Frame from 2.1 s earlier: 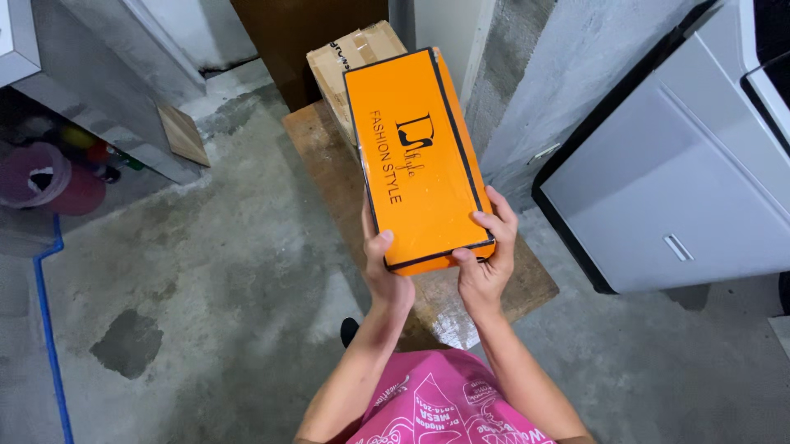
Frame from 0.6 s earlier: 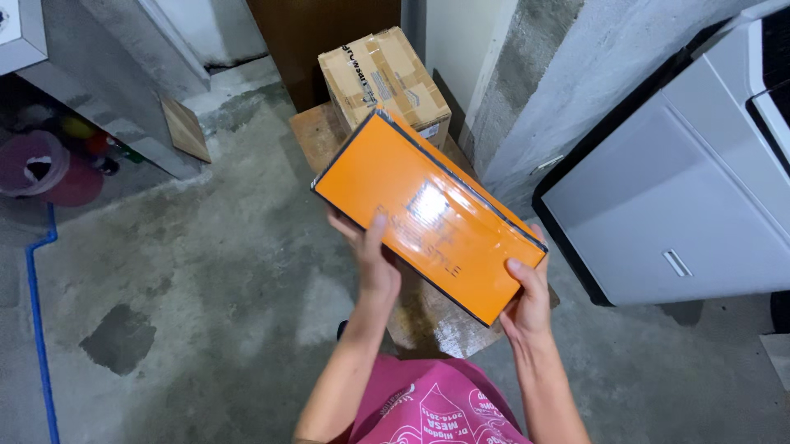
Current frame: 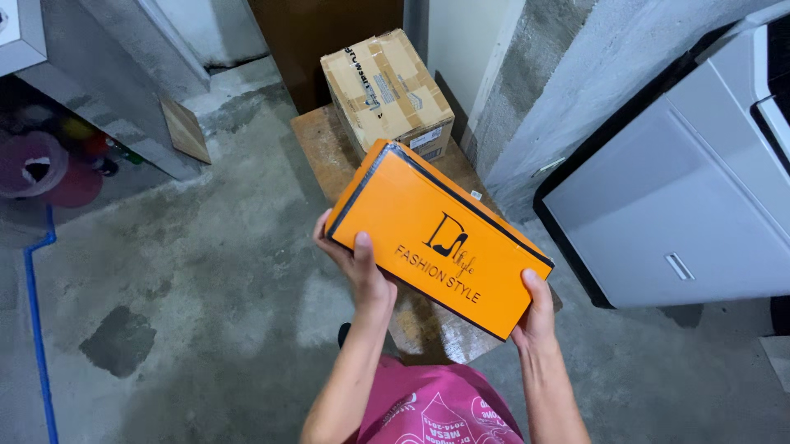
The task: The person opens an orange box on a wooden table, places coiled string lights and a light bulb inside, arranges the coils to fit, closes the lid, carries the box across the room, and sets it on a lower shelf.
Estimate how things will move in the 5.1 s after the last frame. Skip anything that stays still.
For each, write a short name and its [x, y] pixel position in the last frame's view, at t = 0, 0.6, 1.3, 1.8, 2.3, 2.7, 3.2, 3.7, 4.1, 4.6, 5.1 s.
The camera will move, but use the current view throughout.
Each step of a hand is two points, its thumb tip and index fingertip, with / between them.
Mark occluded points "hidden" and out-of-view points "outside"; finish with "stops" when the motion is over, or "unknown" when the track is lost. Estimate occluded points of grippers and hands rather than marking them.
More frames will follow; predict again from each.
orange shoe box: [438, 239] [437, 239] [447, 238] [437, 239] [410, 226] [383, 223] [364, 212] [353, 204] [347, 194] [337, 188] [336, 180]
left hand: [362, 238]/[334, 216] [404, 261]/[354, 230] [414, 256]/[379, 204] [374, 242]/[352, 210] [327, 236]/[315, 203] [313, 220]/[288, 179] [289, 211]/[260, 178] [282, 210]/[266, 187] [277, 223]/[251, 169] [268, 209]/[243, 160] [267, 189]/[234, 144]
right hand: [526, 273]/[508, 258] [518, 276]/[491, 265] [526, 254]/[508, 249] [512, 250]/[506, 246] [490, 239]/[486, 222] [466, 234]/[458, 222] [444, 235]/[456, 206] [429, 223]/[436, 202] [432, 217]/[434, 201] [427, 219]/[440, 197] [390, 232]/[429, 198]

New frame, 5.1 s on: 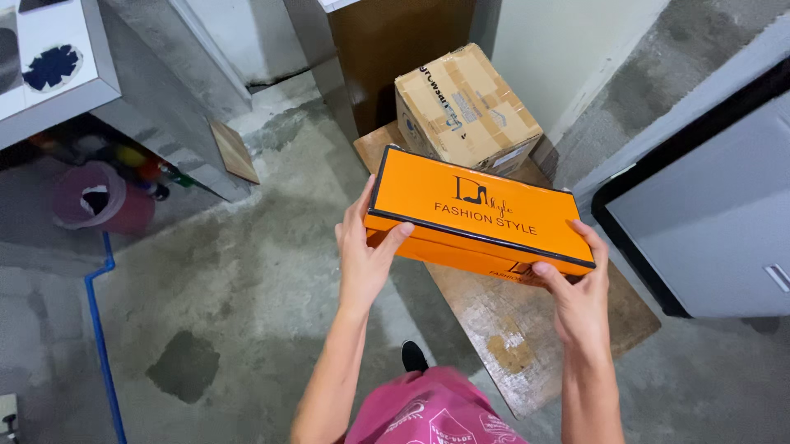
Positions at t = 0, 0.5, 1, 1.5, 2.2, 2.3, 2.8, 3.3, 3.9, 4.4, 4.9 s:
orange shoe box: [479, 215] [501, 223] [526, 226] [533, 232] [559, 230] [558, 229] [555, 228] [532, 232] [470, 215] [400, 198] [358, 176]
left hand: [411, 228]/[372, 184] [438, 248]/[386, 191] [460, 249]/[406, 192] [461, 252]/[410, 199] [449, 233]/[430, 201] [448, 235]/[429, 203] [446, 246]/[423, 213] [429, 256]/[412, 232] [376, 240]/[363, 220] [315, 212]/[307, 196] [278, 184]/[275, 171]
right hand: [537, 265]/[573, 226] [570, 265]/[601, 231] [597, 267]/[635, 227] [613, 262]/[639, 232] [681, 274]/[677, 250] [674, 281]/[690, 243] [665, 283]/[673, 237] [638, 273]/[636, 231] [566, 249]/[569, 212] [483, 229]/[493, 196] [434, 203]/[448, 177]

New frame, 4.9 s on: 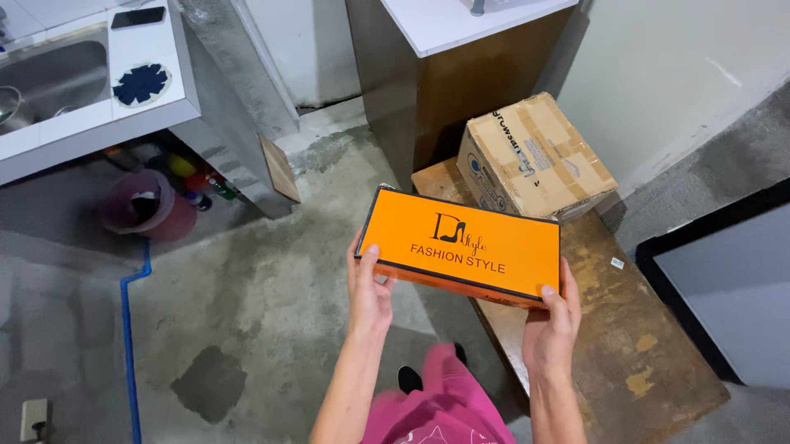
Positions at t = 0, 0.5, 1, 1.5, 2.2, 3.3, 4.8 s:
orange shoe box: [459, 247] [435, 193] [426, 118] [434, 83] [422, 8] outside outside
left hand: [373, 248]/[365, 229] [354, 197]/[347, 184] [350, 117]/[346, 106] [369, 79]/[361, 74] outside outside outside
right hand: [547, 290]/[556, 256] [513, 228]/[523, 204] [494, 149]/[509, 129] [496, 110]/[510, 98] [467, 41]/[486, 36] [454, 15]/[474, 16] outside

